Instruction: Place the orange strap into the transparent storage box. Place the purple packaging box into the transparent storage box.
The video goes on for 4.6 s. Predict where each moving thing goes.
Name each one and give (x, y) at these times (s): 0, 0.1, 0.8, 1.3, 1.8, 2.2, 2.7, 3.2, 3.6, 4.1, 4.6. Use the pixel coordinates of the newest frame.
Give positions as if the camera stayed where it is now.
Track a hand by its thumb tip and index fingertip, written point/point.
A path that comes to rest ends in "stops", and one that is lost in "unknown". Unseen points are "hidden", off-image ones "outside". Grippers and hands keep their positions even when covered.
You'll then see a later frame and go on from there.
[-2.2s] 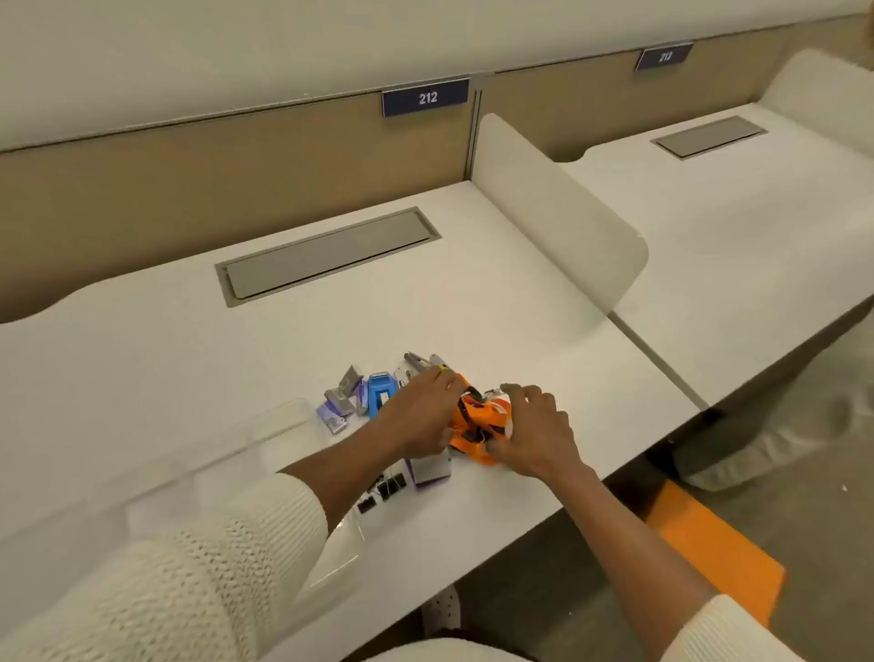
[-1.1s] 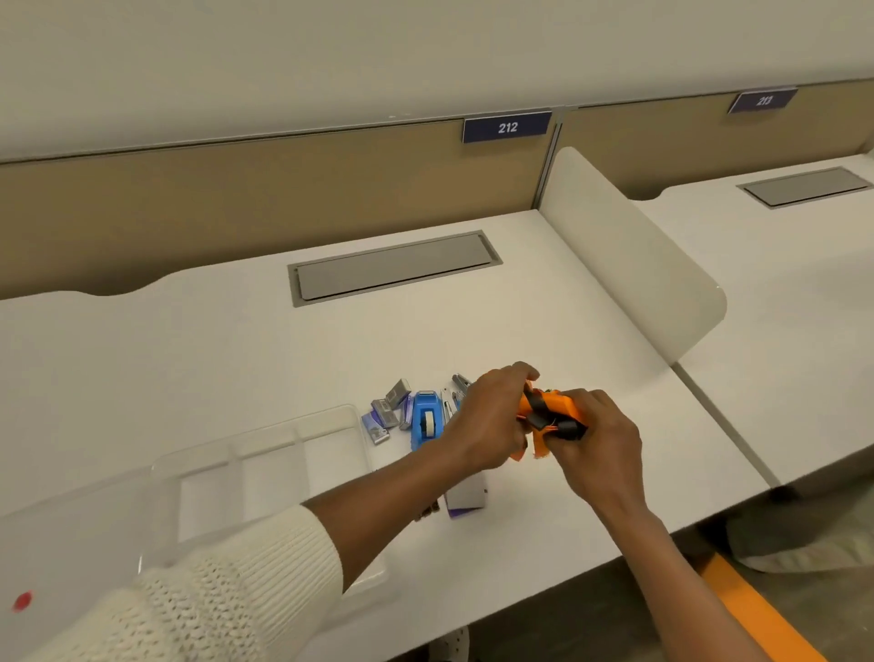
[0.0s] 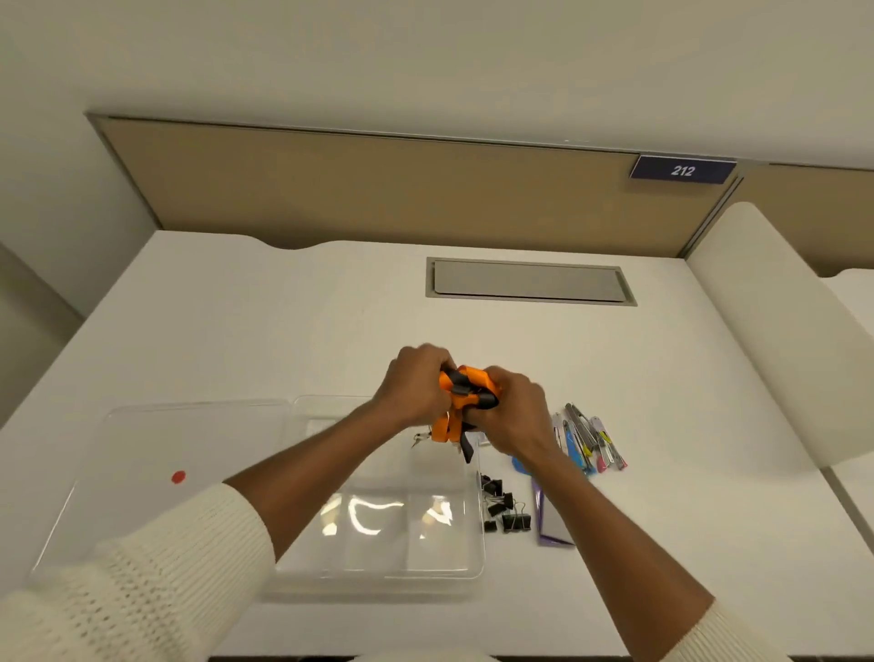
orange and black strap: (462, 400) (458, 418) (441, 443) (431, 445) (440, 448) (447, 444) stops
gray and purple packaging box: (553, 521) (553, 521) (553, 521) (553, 521) (553, 521) (553, 521) (553, 521) (553, 521) (553, 521) (582, 494) (644, 531)
left hand: (446, 395)/(454, 378) (445, 417)/(447, 400) (438, 448)/(428, 448) (422, 438)/(422, 406) (432, 472)/(441, 434) (438, 454)/(431, 444) (436, 462)/(440, 429) (419, 455)/(422, 449) (464, 441)/(461, 427) (554, 503)/(551, 484) (565, 526)/(558, 469)
right hand: (465, 410)/(476, 400) (465, 430)/(471, 416) (449, 442)/(448, 426) (444, 430)/(445, 423) (456, 453)/(446, 426) (458, 455)/(456, 442) (461, 458)/(454, 437) (476, 443)/(473, 420) (576, 474)/(584, 469) (549, 505)/(590, 499) (622, 530)/(653, 528)

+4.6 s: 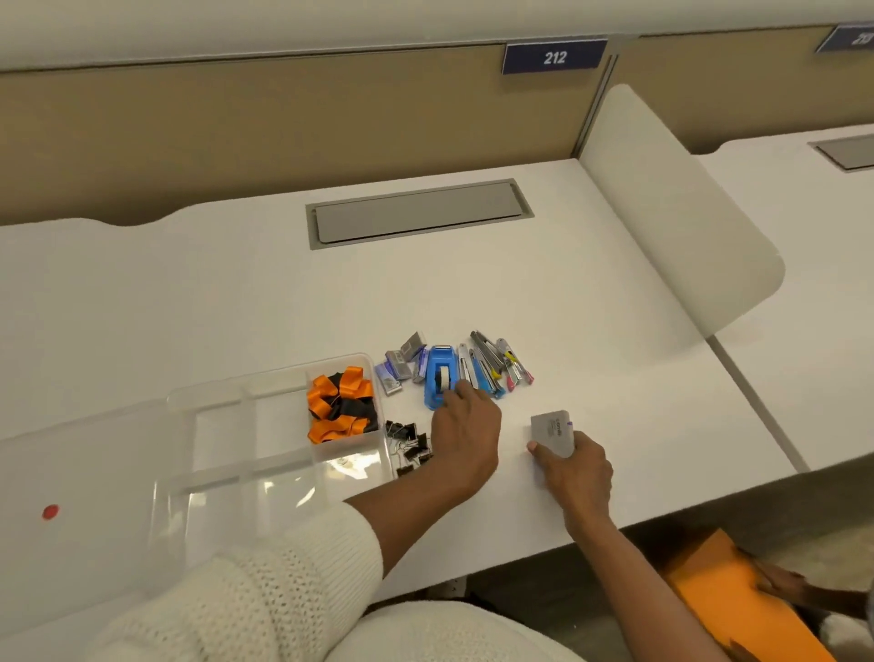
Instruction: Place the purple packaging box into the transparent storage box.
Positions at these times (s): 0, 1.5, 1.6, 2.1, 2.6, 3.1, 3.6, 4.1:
gray and purple packaging box: (552, 437) (372, 435) (355, 437) (335, 451) (337, 476) (331, 492) (349, 479) (349, 479)
flat purple package: hidden (346, 460) (325, 456) (309, 459) (326, 515) hidden hidden hidden
left hand: (479, 452)/(466, 400) (357, 427)/(358, 418) (341, 425)/(341, 418) (322, 468)/(313, 464) (275, 490)/(237, 444) (278, 509)/(237, 447) (273, 509)/(239, 450) (280, 505)/(243, 450)
right hand: (532, 442)/(562, 431) (391, 435)/(404, 406) (377, 434)/(394, 408) (347, 452)/(380, 427) (341, 485)/(365, 437) (339, 488)/(348, 457) (395, 489)/(401, 410) (398, 466)/(412, 426)

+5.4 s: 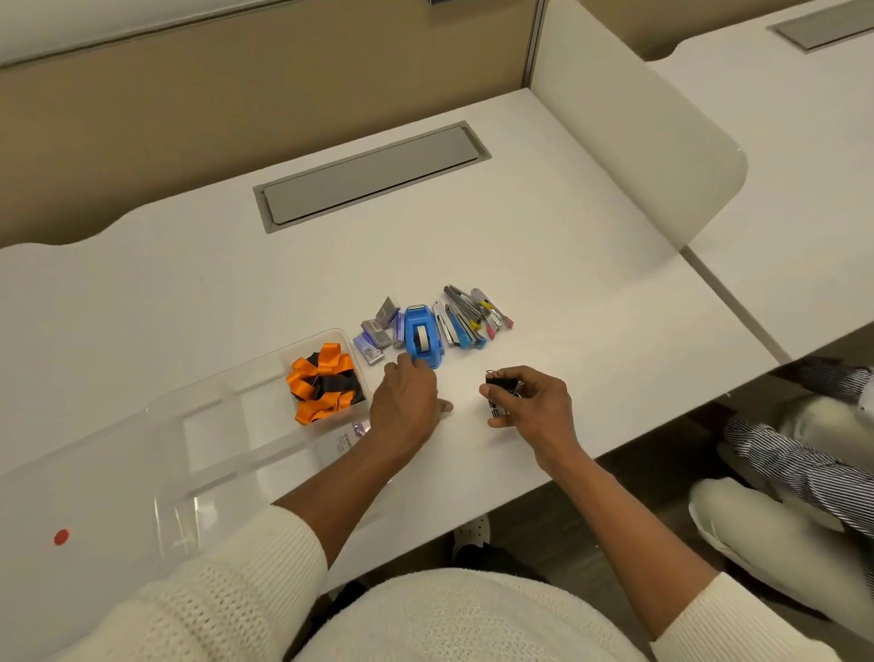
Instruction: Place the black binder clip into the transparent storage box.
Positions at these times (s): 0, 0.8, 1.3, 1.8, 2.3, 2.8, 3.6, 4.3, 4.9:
bunch of black binder clips: (503, 393) (513, 396) (528, 394) (532, 399) (526, 393) (482, 373) (247, 413) (272, 421) (272, 421)
left hand: (452, 402)/(418, 370) (446, 394)/(433, 376) (448, 354)/(452, 365) (465, 393)/(437, 376) (439, 379)/(445, 388) (444, 390)/(435, 421) (430, 464)/(424, 435) (418, 449)/(400, 431) (438, 458)/(432, 452)
right hand: (481, 387)/(488, 374) (489, 394)/(497, 380) (510, 388)/(514, 377) (514, 392)/(518, 383) (508, 386)/(510, 376) (467, 367)/(469, 352) (255, 421)/(242, 416) (284, 394)/(259, 387) (325, 383)/(291, 378)

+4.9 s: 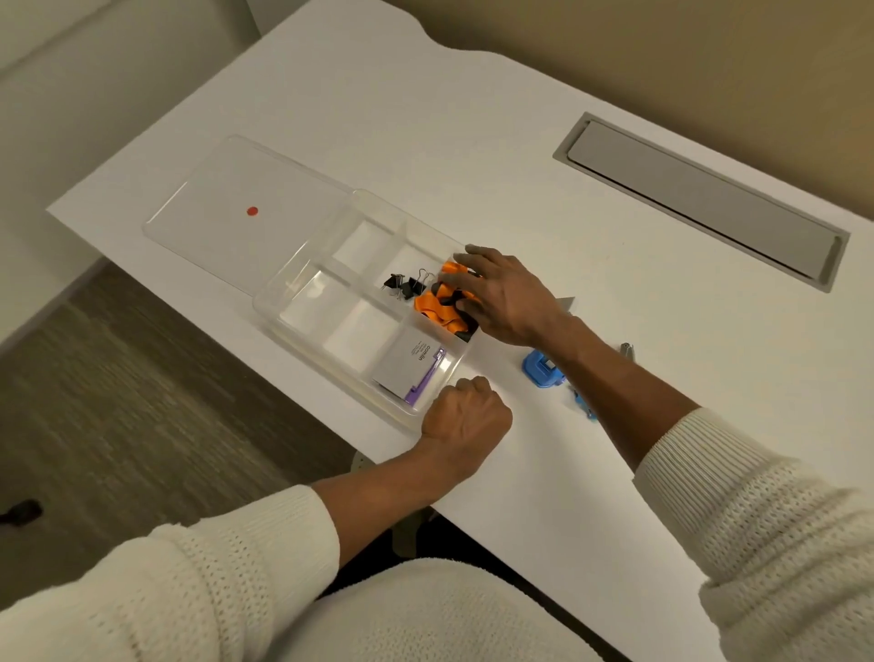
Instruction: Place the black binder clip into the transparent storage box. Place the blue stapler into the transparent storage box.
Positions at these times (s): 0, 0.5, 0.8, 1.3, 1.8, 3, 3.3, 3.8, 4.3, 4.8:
small purple staple boxes: (523, 313) (523, 313) (523, 313) (523, 313) (523, 313) (523, 313) (523, 313) (523, 313) (507, 288) (488, 258)
small purple staple boxes: (558, 309) (558, 309) (558, 309) (558, 309) (558, 309) (558, 309) (558, 309) (558, 309) (558, 313) (604, 287)
left hand: (461, 441)/(463, 434) (411, 287)/(431, 299) (402, 254)/(405, 242) (419, 269)/(415, 257) (463, 434)/(468, 419) (407, 270)/(412, 267) (417, 285)/(414, 286) (508, 269)/(506, 262) (518, 340)/(537, 298) (544, 321)/(553, 290)
right hand: (458, 302)/(445, 272) (471, 293)/(459, 268) (463, 299)/(456, 270) (463, 300)/(460, 275) (464, 303)/(458, 282) (461, 307)/(456, 279) (460, 306)/(456, 279) (542, 319)/(564, 286) (551, 314)/(563, 308) (590, 281)/(612, 271)

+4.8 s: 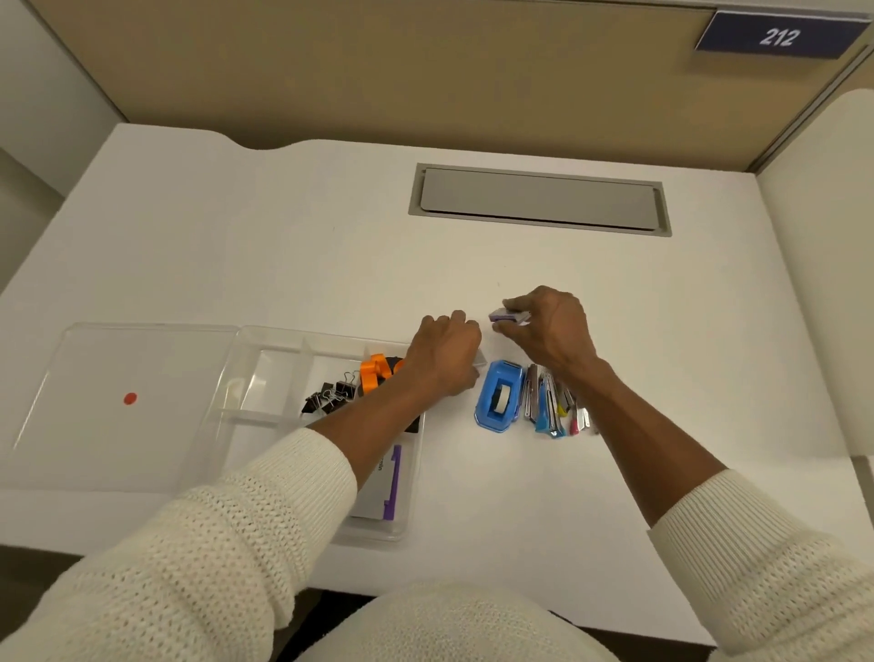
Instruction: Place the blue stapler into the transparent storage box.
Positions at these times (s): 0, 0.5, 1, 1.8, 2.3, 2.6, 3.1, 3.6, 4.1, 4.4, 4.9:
small purple staple boxes: (392, 346) (361, 330) (254, 369) (258, 383) stops
small purple staple boxes: (508, 317) (429, 327) (276, 352) (282, 359) stops
blue tape dispenser: (500, 396) (500, 396) (500, 396) (500, 396) (500, 396) (499, 390) (484, 376) (327, 421) (305, 468) (306, 481) (311, 469)
left hand: (474, 372)/(467, 340) (377, 361)/(357, 314) (252, 392)/(257, 351) (271, 367)/(263, 343) (463, 352)/(464, 336) (480, 369)/(492, 357) (461, 353)/(460, 345) (206, 396)/(192, 401) (201, 435)/(188, 440) (196, 438)/(186, 439) (268, 390)/(237, 386)
right hand: (494, 321)/(508, 301) (419, 335)/(429, 312) (268, 363)/(273, 341) (298, 383)/(308, 348) (470, 393)/(523, 389) (466, 395)/(518, 396) (469, 395)/(503, 373) (344, 444)/(328, 394) (317, 458)/(275, 456) (323, 457)/(277, 460) (419, 395)/(417, 377)

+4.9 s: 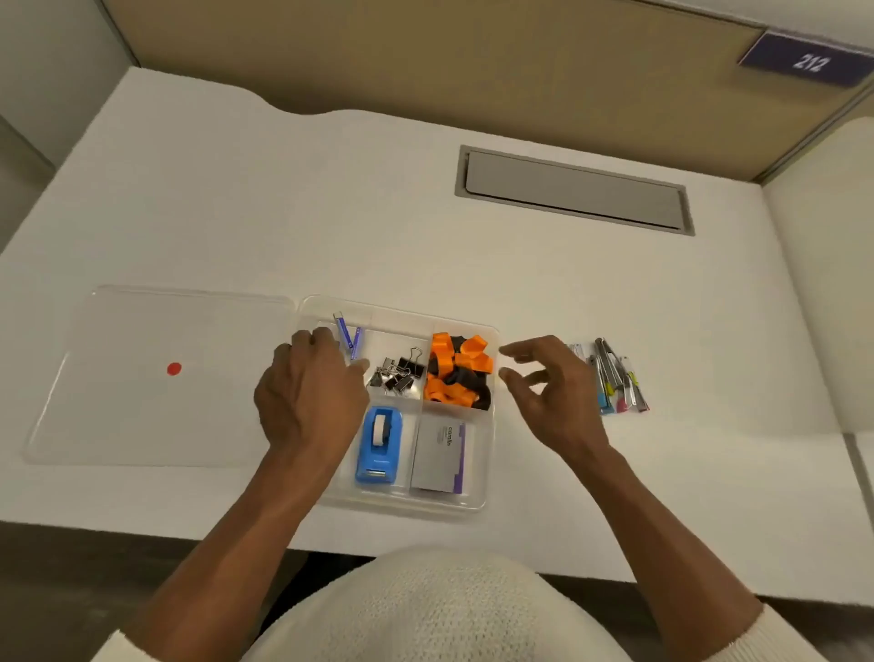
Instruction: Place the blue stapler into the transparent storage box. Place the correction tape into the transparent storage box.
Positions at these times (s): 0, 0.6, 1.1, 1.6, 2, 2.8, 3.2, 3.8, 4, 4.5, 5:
blue and purple staplers: (597, 382) (597, 382) (594, 381) (603, 357) (608, 353) (317, 393) (307, 413) (289, 446) stops
yellow and pink staplers: (621, 377) (621, 377) (629, 369) (640, 360) (654, 372) (432, 400) (362, 423) (349, 421) (312, 423) (285, 430) (296, 434)
left hand: (362, 360)/(327, 355) (614, 390)/(576, 357) (611, 400)/(569, 352) (589, 376)/(581, 359) (608, 382)/(586, 361) (327, 408)/(296, 400) (313, 443)/(299, 396) (292, 396)/(264, 389) (272, 403)/(250, 409) (259, 414)/(265, 416) (263, 412)/(262, 419)
right hand: (509, 369)/(509, 352) (629, 358)/(660, 357) (620, 377)/(631, 361) (634, 381)/(645, 368) (649, 376)/(648, 363) (419, 388)/(422, 370) (353, 401)/(370, 382) (339, 402)/(362, 382) (302, 411)/(331, 377) (271, 422)/(303, 392) (256, 482)/(280, 430)

